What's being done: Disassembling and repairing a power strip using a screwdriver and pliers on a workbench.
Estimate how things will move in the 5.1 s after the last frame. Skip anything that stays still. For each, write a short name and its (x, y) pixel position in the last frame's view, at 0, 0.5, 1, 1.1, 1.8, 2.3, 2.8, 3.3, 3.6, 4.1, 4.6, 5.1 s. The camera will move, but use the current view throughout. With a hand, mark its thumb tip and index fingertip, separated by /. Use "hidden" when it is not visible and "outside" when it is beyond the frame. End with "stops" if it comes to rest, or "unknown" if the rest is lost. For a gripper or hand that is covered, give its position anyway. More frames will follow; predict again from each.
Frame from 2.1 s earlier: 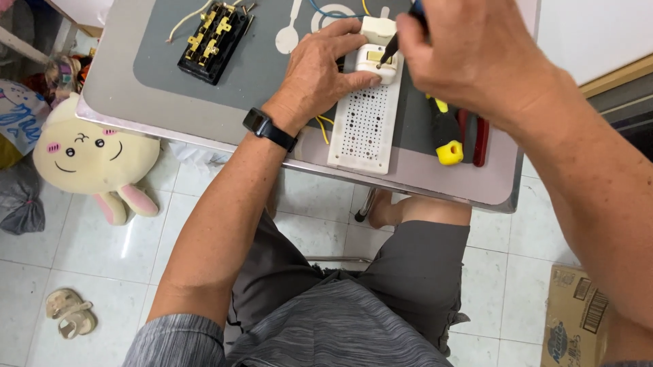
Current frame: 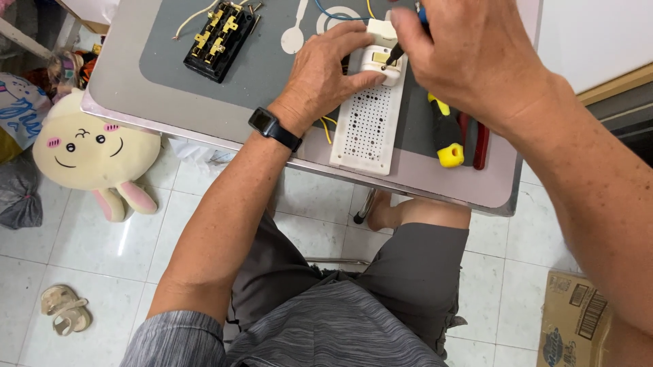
black screwdriver with blue cap: hidden (410, 32) (421, 35) (422, 36) (434, 31) (513, 32) (487, 116) (462, 152) (456, 152) (455, 147) (455, 147) (430, 148)
left hand: (381, 79)/(373, 38) (378, 76)/(381, 51) (383, 75)/(386, 56) (384, 76)/(386, 57) (391, 65)/(388, 66) (368, 54)/(377, 68) (355, 60)/(370, 72) (378, 58)/(359, 61) (383, 65)/(369, 62) (378, 55)/(359, 55) (375, 20)/(368, 38) (267, 17)/(256, 22)

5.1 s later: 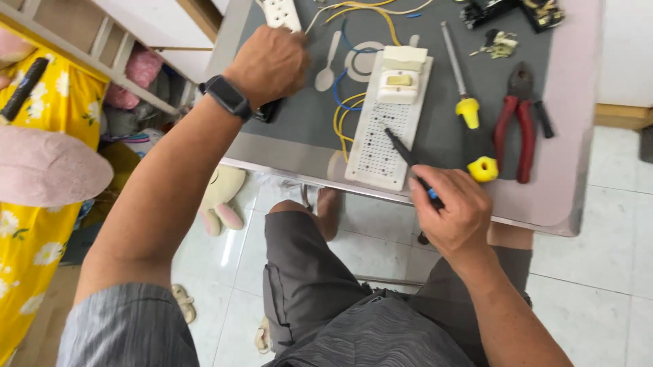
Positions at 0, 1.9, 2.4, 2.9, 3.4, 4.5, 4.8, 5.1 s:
black screwdriver with blue cap: (412, 165) (442, 144) stops
white perforated mounting board: (391, 124) (386, 111) (387, 113) (390, 117) stops
white switch with blue and yellow wires: (399, 85) (357, 11) (347, 14) (341, 16) (335, 17) (316, 7) (310, 4) (310, 4)
left hand: (297, 66)/(289, 71) (351, 29)/outside unknown
right hand: (419, 174)/(416, 171) (381, 162)/(394, 141) (377, 169)/(391, 147) (376, 177)/(397, 155) (373, 183)/(391, 166) (369, 191)/(381, 153) (425, 168)/(422, 167) (439, 181)/(436, 170)

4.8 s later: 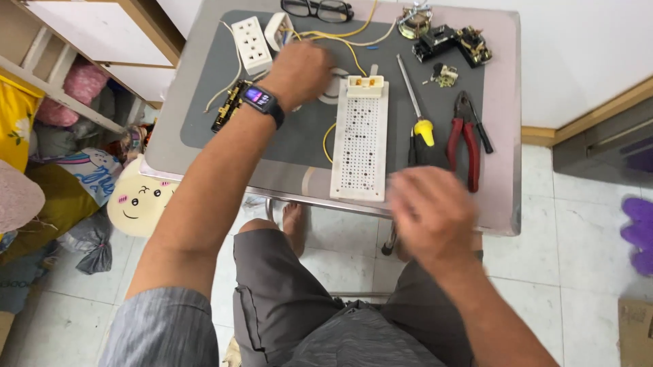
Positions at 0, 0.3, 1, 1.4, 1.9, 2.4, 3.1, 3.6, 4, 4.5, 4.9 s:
black screwdriver with blue cap: (412, 154) (412, 154) (450, 87) (442, 100) (431, 96) (418, 95) (383, 82) (381, 82) hidden hidden hidden
white perforated mounting board: (361, 140) (358, 139) (344, 130) (342, 130) (343, 134) (342, 139) (318, 144) stops
cream fuse holder with brass contacts: (364, 86) (364, 86) (378, 99) (389, 102) (394, 109) (393, 113) (378, 110) (378, 115) (380, 119) stops
left hand: (323, 69)/(316, 74) (345, 105)/(336, 85) (344, 168)/(360, 116) (330, 168)/(350, 122) (330, 171)/(352, 128) (331, 174)/(352, 129) (380, 137)/(364, 99) (376, 141)/(367, 116) (374, 142)/(374, 110) (383, 145)/(368, 114) (386, 143)/(370, 115)
right hand: (395, 182)/(393, 181) (405, 194)/(403, 184) (462, 87)/(482, 59) (434, 99)/(449, 88) (416, 98)/(434, 86) (397, 101)/(412, 93) (394, 86)/(382, 79) (359, 86)/(367, 71) (351, 91)/(368, 79) (369, 81)/(374, 79) (371, 90)/(364, 79)

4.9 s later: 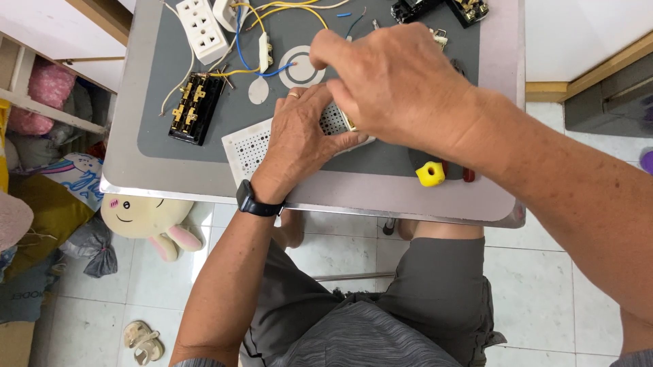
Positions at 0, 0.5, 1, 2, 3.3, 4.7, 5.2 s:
black screwdriver with blue cap: hidden hidden hidden hidden (353, 96) hidden (404, 75)
cream fuse holder with brass contacts: (349, 119) (349, 119) (349, 119) (350, 118) (350, 112) (347, 109) (345, 103)
right hand: (341, 74)/(331, 61) (348, 80)/(319, 59) (327, 71)/(344, 65) (321, 77)/(351, 68) (344, 64)/(349, 62) (355, 63)/(330, 51) (423, 52)/(399, 22)

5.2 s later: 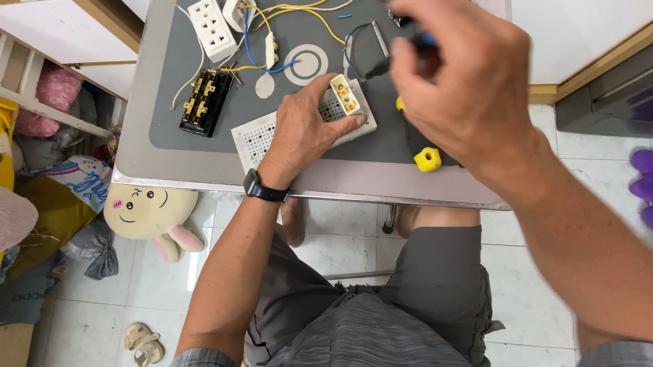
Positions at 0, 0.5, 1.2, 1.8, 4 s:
black screwdriver with blue cap: (398, 57) hidden hidden (389, 134) (389, 134)
white perforated mounting board: (300, 128) (311, 122) (308, 107) (293, 84) (302, 91)
cream fuse holder with brass contacts: (345, 95) (342, 82) (328, 65) (283, 21) hidden
left hand: (362, 118)/(343, 84) (360, 108)/(340, 67) (347, 87)/(323, 38) (296, 44)/(293, 1) outside
right hand: (415, 37)/(393, 10) (384, 134)/(386, 125) (388, 119)/(368, 95) (358, 48)/(365, 51) (372, 77)/(377, 63)

